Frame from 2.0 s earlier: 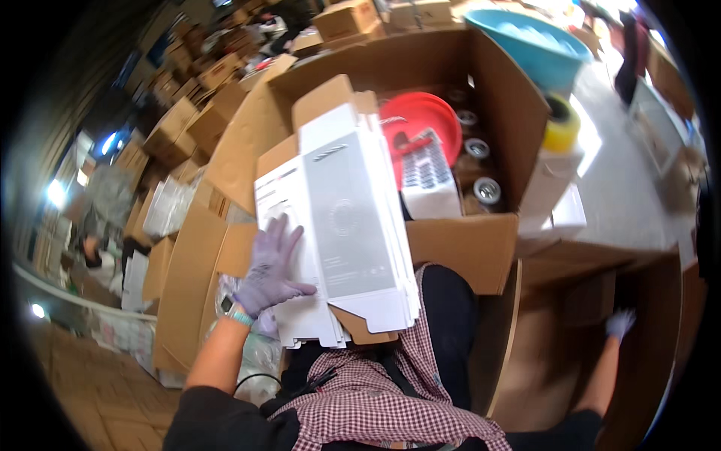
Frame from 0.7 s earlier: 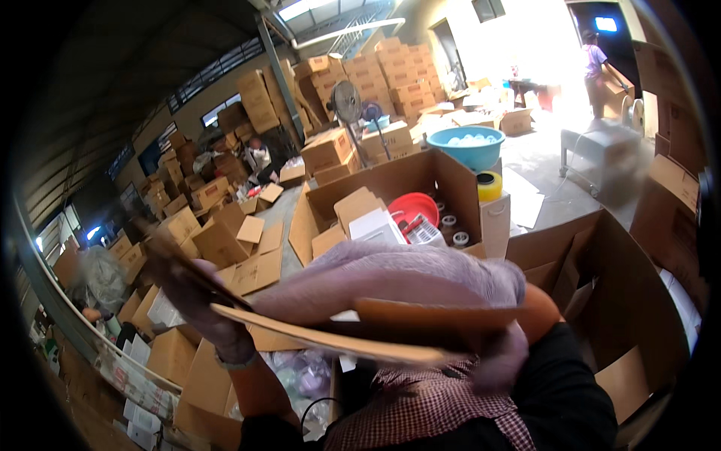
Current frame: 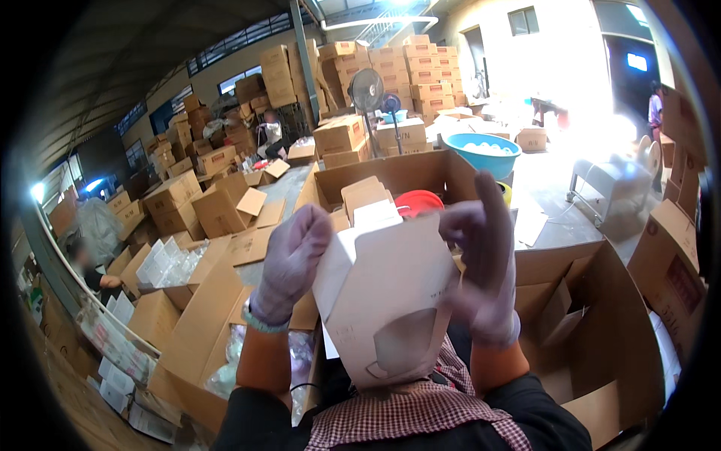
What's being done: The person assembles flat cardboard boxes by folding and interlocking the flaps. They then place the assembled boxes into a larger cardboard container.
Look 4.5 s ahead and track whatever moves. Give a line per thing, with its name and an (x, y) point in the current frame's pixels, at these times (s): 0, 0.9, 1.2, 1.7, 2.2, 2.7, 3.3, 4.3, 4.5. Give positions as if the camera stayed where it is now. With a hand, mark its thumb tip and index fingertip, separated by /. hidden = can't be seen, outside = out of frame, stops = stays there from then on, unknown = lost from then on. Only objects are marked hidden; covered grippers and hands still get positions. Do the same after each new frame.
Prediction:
white printed kettle box: (385, 299) (384, 295) (380, 293) (303, 246) (376, 245) (549, 334) (526, 328) (545, 320) (545, 320)
white printed kettle box: hidden hidden hidden hidden hidden (387, 260) (387, 260) (374, 287) (354, 267)
left hand: (334, 217)/(338, 229) (317, 273)/(336, 235) (336, 318)/(367, 267) (197, 276)/(169, 266) (224, 241)/(233, 219) (400, 266)/(404, 254) (371, 316)/(363, 283) (339, 337)/(345, 322) (308, 296)/(307, 284)
right hand: (441, 284)/(463, 189) (380, 305)/(402, 256) (380, 318)/(396, 264) (482, 260)/(463, 261) (511, 281)/(504, 276) (582, 355)/(576, 349) (553, 339)/(563, 336) (444, 325)/(425, 310) (439, 319)/(429, 294)

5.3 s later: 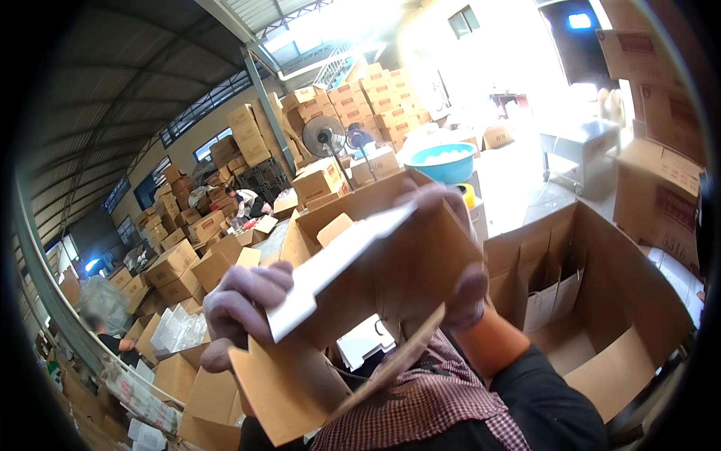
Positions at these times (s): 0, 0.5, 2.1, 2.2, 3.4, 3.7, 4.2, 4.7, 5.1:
white printed kettle box: (360, 316) (356, 306) (486, 282) (543, 285) (511, 262) (498, 269) (497, 251) (514, 292) (503, 292)
left hand: (205, 355)/(264, 331) (330, 270)/(328, 241) (375, 258)/(387, 255) (474, 295)/(463, 295) (505, 298)/(499, 300) (497, 291)/(489, 297) (507, 263)/(480, 241) (505, 310)/(501, 296) (467, 317)/(473, 304)
right hand: (469, 284)/(410, 207) (365, 329)/(362, 235) (526, 340)/(531, 325) (586, 333)/(594, 318) (516, 277)/(520, 257) (505, 285)/(515, 273) (515, 282)/(520, 275) (503, 324)/(510, 308) (561, 329)/(560, 329)

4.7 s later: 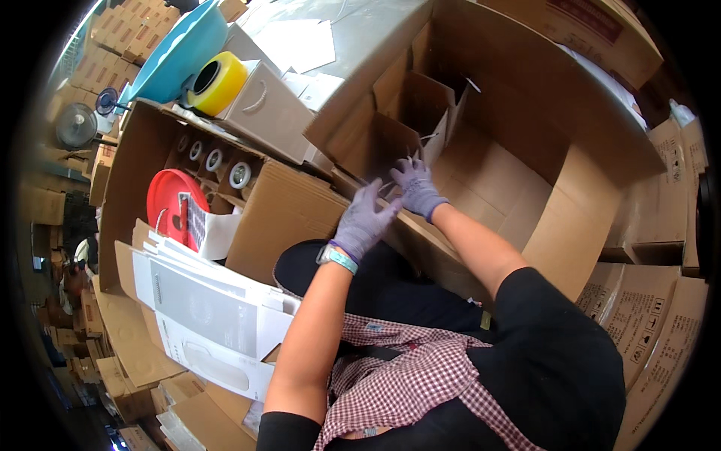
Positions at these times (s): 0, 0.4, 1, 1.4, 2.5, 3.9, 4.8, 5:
white printed kettle box: (383, 152) (367, 164) stops
large brown cardboard carton: (484, 163) (484, 163) (484, 163) (470, 154) (508, 185) stops
left hand: (396, 202)/(374, 178) (367, 302)/(356, 260) (273, 362)/(279, 341) (287, 353)/(293, 325) (246, 419)/(228, 384) unknown
right hand: (395, 197)/(390, 172) (470, 161)/(467, 160) (430, 112)/(421, 125) (542, 203)/(552, 196) (409, 199)/(405, 160) unknown

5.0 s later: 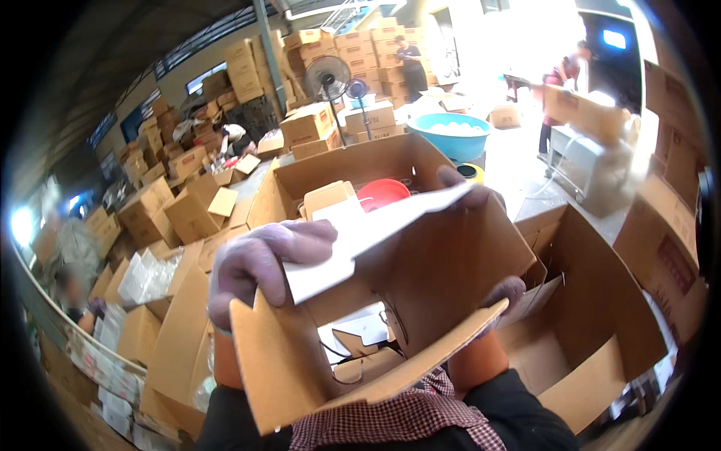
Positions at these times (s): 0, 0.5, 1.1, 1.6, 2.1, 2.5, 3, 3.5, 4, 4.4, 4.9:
white printed kettle box: (377, 304) (350, 302) (340, 308) (307, 257) (405, 250) (541, 314) (555, 310) (552, 305) stops
white printed kettle box: hidden (335, 278) (335, 278) (335, 278) (335, 278) (335, 278) (335, 278) (326, 293) (323, 282) (241, 342) (325, 349)
left hand: (216, 307)/(278, 298) (366, 260)/(369, 220) (298, 267)/(323, 275) (192, 237)/(216, 216) (281, 222)/(304, 208) (448, 271)/(456, 269) (306, 291)/(302, 289) (323, 367)/(323, 318) (277, 335)/(270, 310) (157, 277)/(112, 238) (126, 366)/(211, 318)
right hand: (521, 290)/(456, 186) (356, 334)/(362, 234) (357, 368)/(360, 258) (469, 235)/(445, 217) (430, 308)/(438, 289) (567, 355)/(572, 341) (576, 308)/(569, 311) (514, 311)/(517, 301) (384, 308)/(359, 299) (338, 440)/(232, 373) (508, 349)/(443, 173)

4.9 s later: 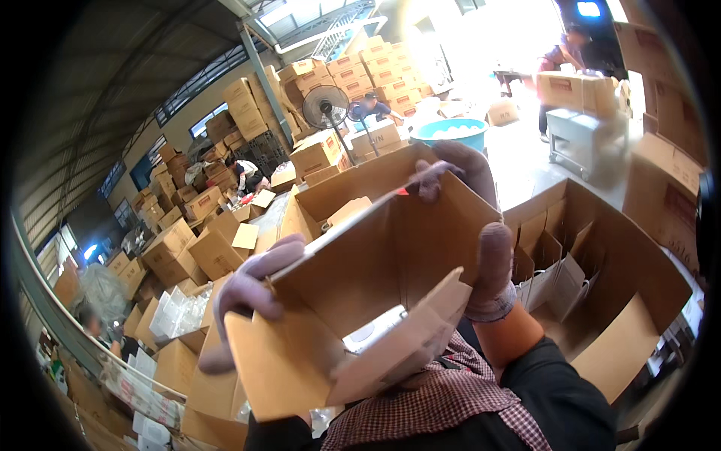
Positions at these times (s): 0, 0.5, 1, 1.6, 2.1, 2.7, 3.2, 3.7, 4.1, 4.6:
white printed kettle box: (366, 299) (373, 294) (367, 297) (314, 262) (507, 238) (536, 310) (534, 292) stops
white printed kettle box: (370, 300) (370, 300) (370, 300) (370, 300) (370, 300) (370, 300) (370, 305) (320, 323) (340, 310) (383, 295)
left hand: (186, 341)/(268, 292) (278, 249)/(317, 260) (309, 241)/(318, 223) (200, 268)/(207, 251) (380, 250)/(393, 246) (363, 314)/(357, 290) (348, 355)/(362, 345) (226, 298)/(169, 272) (233, 275)/(233, 225) (323, 244)/(322, 241)
right hand: (488, 229)/(429, 151) (424, 236)/(440, 165) (375, 318)/(370, 265) (471, 250)/(464, 239) (517, 297)/(523, 270) (553, 314)/(561, 305) (478, 298)/(471, 275) (426, 350)/(368, 280) (423, 364)/(391, 231) (433, 267)/(442, 168)

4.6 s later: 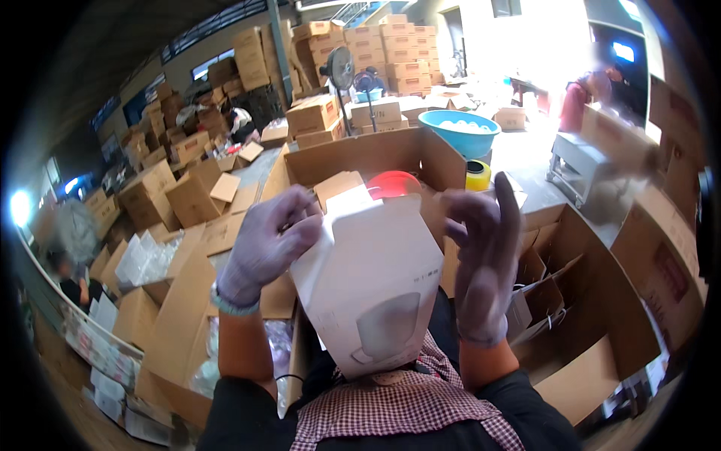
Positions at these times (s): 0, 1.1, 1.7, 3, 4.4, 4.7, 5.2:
white printed kettle box: (370, 288) (316, 233) (538, 296) (508, 300) (514, 305) stops
white printed kettle box: (344, 192) (344, 192) (344, 192) (345, 251) (442, 390) (386, 382) (349, 304)
left hand: (321, 225)/(317, 218) (194, 221)/(190, 202) (448, 285)/(438, 274) (310, 319)/(323, 309) (184, 400)/(277, 319) (313, 273)/(311, 241) (276, 253)/(276, 201)
right hand: (458, 289)/(483, 171) (481, 255)/(477, 240) (558, 334)/(559, 329) (492, 313)/(501, 312) (547, 262)/(479, 182) (374, 378)/(397, 243) (363, 325)/(366, 261)

